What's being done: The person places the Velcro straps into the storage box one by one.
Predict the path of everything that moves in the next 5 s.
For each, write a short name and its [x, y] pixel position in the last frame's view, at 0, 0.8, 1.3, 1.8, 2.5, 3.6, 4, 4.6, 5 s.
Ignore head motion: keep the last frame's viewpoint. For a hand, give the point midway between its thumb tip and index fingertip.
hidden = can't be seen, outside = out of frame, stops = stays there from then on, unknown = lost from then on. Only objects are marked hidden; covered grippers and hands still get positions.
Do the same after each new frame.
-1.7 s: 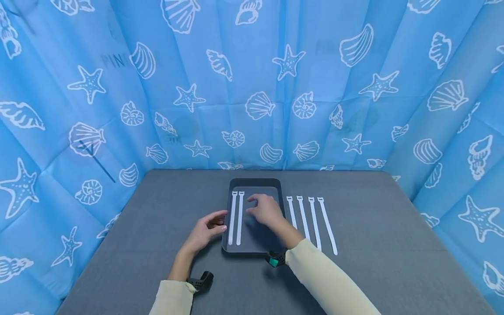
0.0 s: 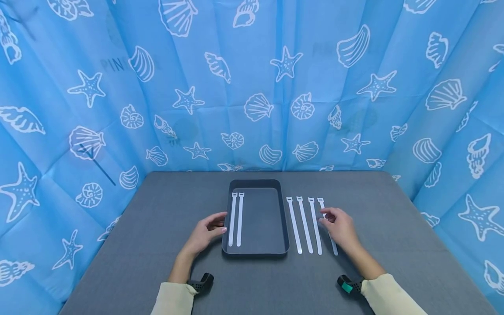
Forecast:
white Velcro strap: [328, 227] [329, 226] [329, 226] [331, 227] [333, 230] [322, 221] [306, 210] [282, 208] [268, 213]
right hand: [327, 215] [330, 215] [332, 216] [334, 215] [333, 216] [322, 203] [307, 195] [283, 193] [268, 197]

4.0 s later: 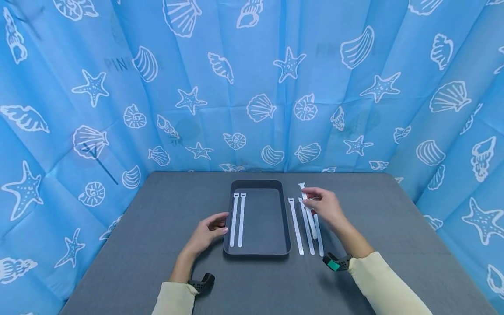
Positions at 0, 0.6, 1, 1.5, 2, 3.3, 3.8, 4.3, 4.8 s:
white Velcro strap: [309, 212] [284, 209] [270, 214] [261, 218] [259, 220] [258, 222] stops
right hand: [309, 196] [285, 194] [270, 198] [262, 203] [261, 206] [261, 211] [263, 216] [263, 223] [260, 221]

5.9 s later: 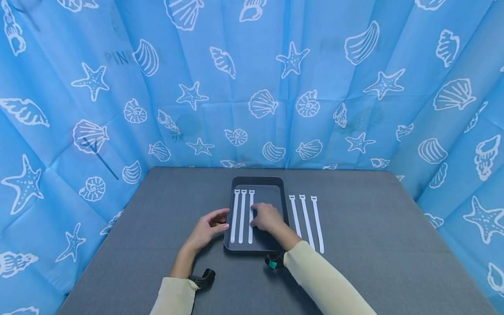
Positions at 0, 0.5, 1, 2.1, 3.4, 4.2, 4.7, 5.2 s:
right hand: [256, 215] [262, 208] [282, 207] [323, 219] [322, 215] [323, 214] [324, 217] [322, 210]

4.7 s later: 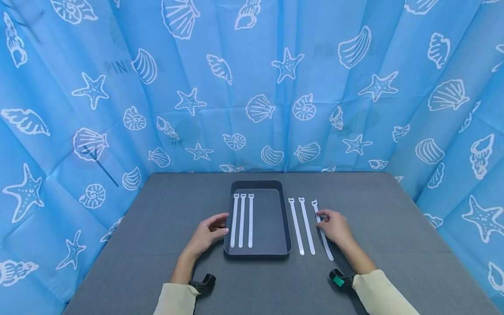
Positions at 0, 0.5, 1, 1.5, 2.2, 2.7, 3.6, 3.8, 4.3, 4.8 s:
white Velcro strap: [322, 231] [321, 226] [305, 218] [286, 211] [265, 215] [260, 219] stops
right hand: [323, 219] [321, 212] [306, 203] [288, 198] [266, 201] [263, 204] [264, 211] stops

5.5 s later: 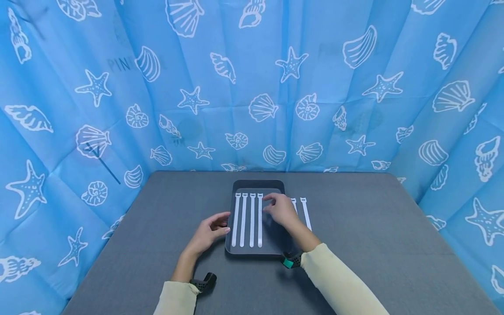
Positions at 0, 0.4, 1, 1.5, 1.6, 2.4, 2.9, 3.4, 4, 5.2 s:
white Velcro strap: [309, 224] [309, 224] [309, 224] [310, 227] [310, 227] [310, 226] [311, 226] [312, 227] [310, 221] [279, 211]
right hand: [270, 203] [286, 200] [314, 211] [313, 214] [313, 213] [313, 213] [313, 213] [314, 212] [313, 205] [281, 197]

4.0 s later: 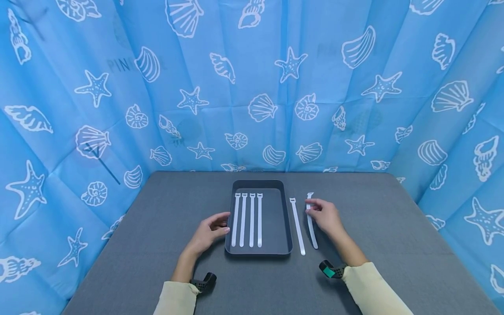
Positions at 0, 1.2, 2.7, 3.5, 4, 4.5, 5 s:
white Velcro strap: [310, 220] [279, 210] [267, 220] stops
right hand: [312, 205] [280, 197] [271, 202] [267, 206] stops

